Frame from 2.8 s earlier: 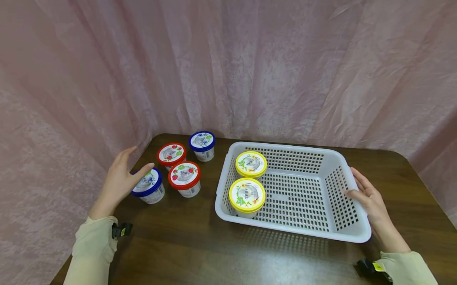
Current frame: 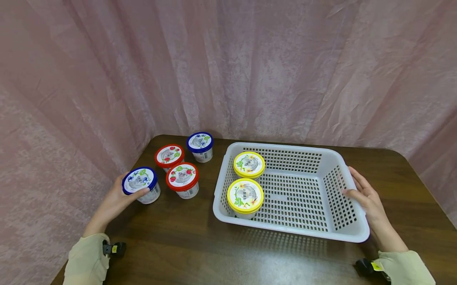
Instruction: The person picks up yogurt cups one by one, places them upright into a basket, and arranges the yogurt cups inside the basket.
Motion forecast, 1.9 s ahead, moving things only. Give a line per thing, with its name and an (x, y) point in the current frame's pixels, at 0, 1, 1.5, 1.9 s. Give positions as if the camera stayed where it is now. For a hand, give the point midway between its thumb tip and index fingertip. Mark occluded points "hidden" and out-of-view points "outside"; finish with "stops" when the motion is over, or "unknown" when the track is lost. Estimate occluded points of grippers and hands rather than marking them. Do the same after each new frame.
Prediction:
blue-lidded yogurt cup: (142, 185) (124, 140) (158, 119) (201, 107)
left hand: (136, 179) (118, 135) (152, 114) (198, 102)

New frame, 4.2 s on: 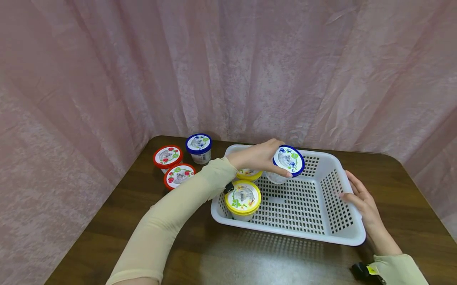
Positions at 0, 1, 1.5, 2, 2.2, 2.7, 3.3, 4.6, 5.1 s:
blue-lidded yogurt cup: (285, 164) (280, 174) (283, 172) (281, 174) stops
left hand: (286, 159) (284, 169) (285, 167) (282, 168) (281, 168) (279, 169) (279, 167) (276, 164) (261, 148)

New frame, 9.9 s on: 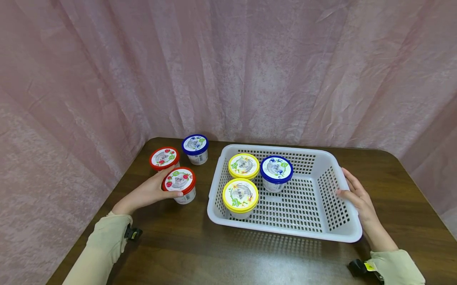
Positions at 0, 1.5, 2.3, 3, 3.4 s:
red-lidded yogurt cup: (181, 185) (179, 182) (181, 159) (200, 137) (217, 131)
left hand: (178, 178) (175, 177) (177, 155) (196, 132) (214, 127)

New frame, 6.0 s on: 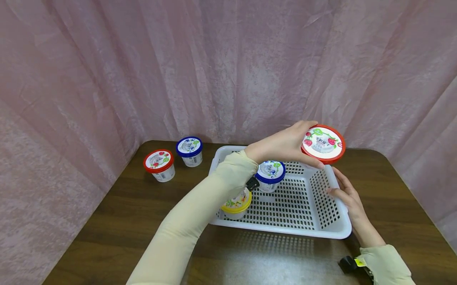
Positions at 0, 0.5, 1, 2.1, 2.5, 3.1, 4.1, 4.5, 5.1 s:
red-lidded yogurt cup: (321, 146) (318, 157) (315, 164) (306, 171) (304, 173) (304, 173) stops
left hand: (318, 144) (318, 155) (316, 161) (307, 167) (306, 169) (305, 170) stops

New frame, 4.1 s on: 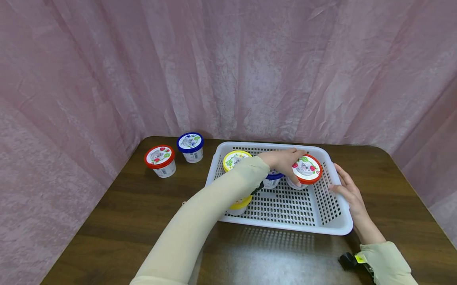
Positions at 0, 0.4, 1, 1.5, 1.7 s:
left hand: (302, 167) (301, 166) (304, 165) (298, 145) (290, 137)

